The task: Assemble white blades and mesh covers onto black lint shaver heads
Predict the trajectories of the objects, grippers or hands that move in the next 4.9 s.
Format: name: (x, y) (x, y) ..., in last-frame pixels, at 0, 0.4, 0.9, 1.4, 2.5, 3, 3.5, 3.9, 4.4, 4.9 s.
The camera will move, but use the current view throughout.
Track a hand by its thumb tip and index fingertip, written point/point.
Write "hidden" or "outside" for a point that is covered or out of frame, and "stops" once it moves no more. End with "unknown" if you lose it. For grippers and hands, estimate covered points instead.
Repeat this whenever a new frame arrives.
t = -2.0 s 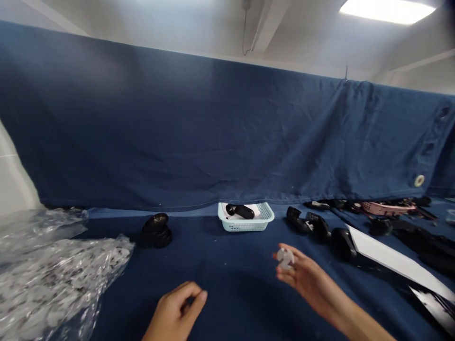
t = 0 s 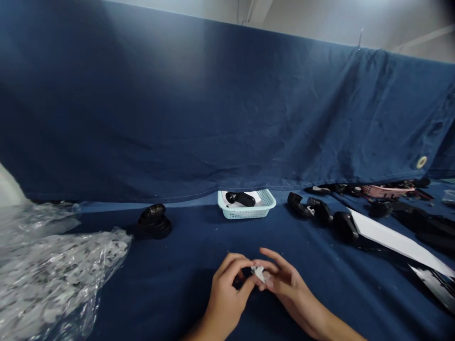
white plastic blade rotor: (261, 275) (259, 286) (260, 291) (260, 293) (260, 271) (262, 272) stops
left hand: (254, 275)/(256, 269) (247, 277)/(253, 277) (246, 281)/(254, 282) (245, 280)/(253, 284) (256, 274)/(256, 276) (255, 274)/(256, 262) (259, 279)/(260, 267) (260, 276)/(263, 270) (262, 278)/(263, 271) (263, 280)/(264, 272)
right hand: (266, 282)/(261, 251) (266, 305)/(268, 263) (266, 312)/(266, 274) (266, 310)/(265, 275) (270, 278)/(262, 264) (267, 280)/(263, 277) (267, 279)/(263, 263) (267, 282)/(264, 281) stops

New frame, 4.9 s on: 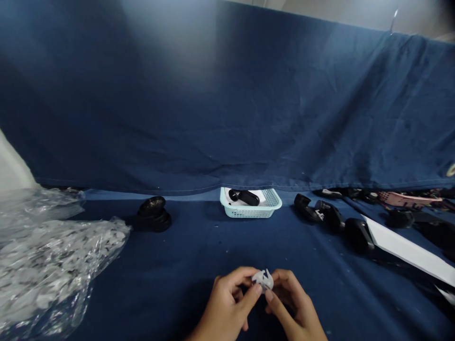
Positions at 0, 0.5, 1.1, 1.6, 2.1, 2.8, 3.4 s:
white plastic blade rotor: (263, 279) (263, 282) (308, 232) hidden hidden hidden hidden
round black-rimmed mesh cover: (152, 205) (152, 205) (152, 205) (152, 205) (152, 205) (152, 205) (151, 216)
left hand: (263, 287)/(264, 277) (261, 287)/(263, 281) (248, 266)/(251, 268) (253, 271)/(255, 282) (254, 273)/(255, 283) (142, 308)/(153, 321) (164, 339)/outside
right hand: (268, 290)/(265, 286) (268, 290)/(266, 290) (310, 234)/(312, 237) (334, 218)/(333, 212) (343, 315)/(322, 313) outside (131, 220)/(132, 207)

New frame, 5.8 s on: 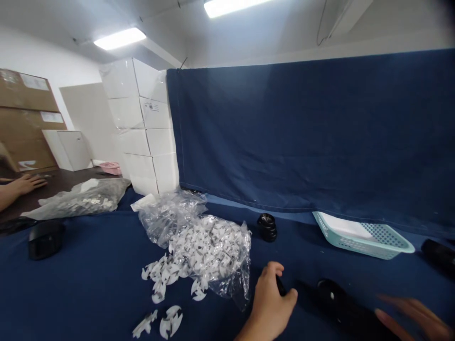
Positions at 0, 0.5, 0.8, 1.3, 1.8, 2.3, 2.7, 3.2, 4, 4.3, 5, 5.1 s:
round black-rimmed mesh cover: (280, 286) (280, 287) (280, 288) (280, 289) (279, 286) (289, 292) (308, 296) hidden hidden hidden hidden hidden
clear plastic bag of white blades: (212, 252) (212, 252) (211, 248) (212, 242) (216, 246) (230, 242) stops
white plastic blade rotor: hidden hidden hidden hidden hidden (354, 270) (363, 282) (390, 252) (447, 275) outside (448, 276) (446, 274)

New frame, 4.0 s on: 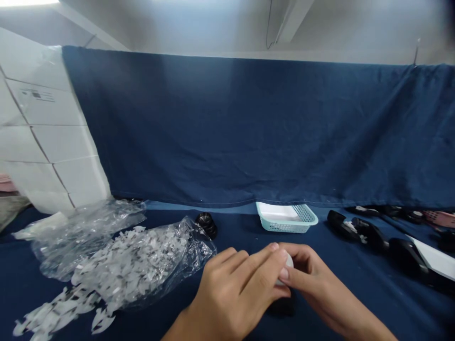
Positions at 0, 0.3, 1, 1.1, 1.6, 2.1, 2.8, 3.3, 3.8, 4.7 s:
white plastic blade rotor: (284, 265) (289, 267) (288, 264) (286, 263) (286, 263) (285, 264) (279, 257) (262, 252) (276, 265) (286, 301)
left hand: (289, 291)/(287, 261) (290, 290)/(291, 265) (284, 282)/(290, 262) (284, 281)/(288, 262) (284, 281)/(286, 261) (281, 283)/(283, 259) (273, 273)/(281, 249) (256, 261)/(270, 233) (273, 272)/(262, 233) (297, 326)/(272, 232)
right hand: (276, 270)/(268, 264) (278, 275)/(271, 265) (277, 265)/(265, 244) (277, 266)/(264, 242) (275, 262)/(264, 240) (276, 260)/(264, 239) (269, 256)/(262, 234) (272, 241)/(259, 231) (284, 278)/(270, 232) (286, 326)/(275, 293)

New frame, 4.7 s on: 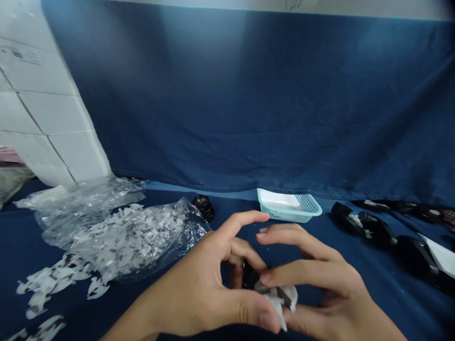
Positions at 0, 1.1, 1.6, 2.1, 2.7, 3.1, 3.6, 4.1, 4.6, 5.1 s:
black lint shaver body: (251, 277) (251, 277) (256, 271) (263, 299) outside outside outside outside stops
white plastic blade rotor: (277, 299) (232, 254) (240, 251) (248, 239) (256, 255) (253, 284) (263, 302) (264, 300) (272, 319) (269, 320)
left hand: (287, 331)/(269, 220) (227, 261)/(246, 239) (239, 254)/(254, 248) (242, 236)/(247, 237) (258, 240)/(254, 252) (249, 277)/(252, 286) (255, 315)/(264, 300) (254, 318)/(267, 304) (254, 339)/(278, 326) (251, 335)/(271, 319)
right hand: (274, 326)/(264, 290) (253, 264)/(246, 229) (248, 289)/(237, 235) unknown

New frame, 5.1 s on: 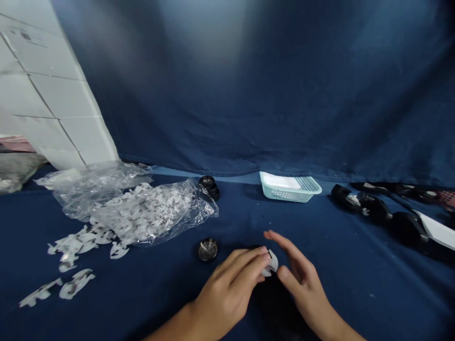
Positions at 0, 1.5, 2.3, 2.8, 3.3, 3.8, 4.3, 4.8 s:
black lint shaver body: (274, 301) (274, 301) (274, 301) (267, 278) (270, 283) (269, 284) stops
white plastic blade rotor: (270, 262) (244, 242) (249, 250) (242, 237) (260, 260) (262, 262) (261, 264) (262, 266)
left hand: (254, 277)/(272, 257) (243, 247)/(243, 237) (247, 254)/(249, 239) (238, 235)/(236, 242) (252, 262)/(254, 258) (254, 268)/(263, 266) (250, 273)/(267, 275) (257, 281)/(266, 279)
right hand: (277, 264)/(270, 239) (289, 255)/(283, 265) (262, 276)/(265, 231) (261, 280)/(263, 236) (258, 290)/(264, 235) (256, 297)/(263, 239) stops

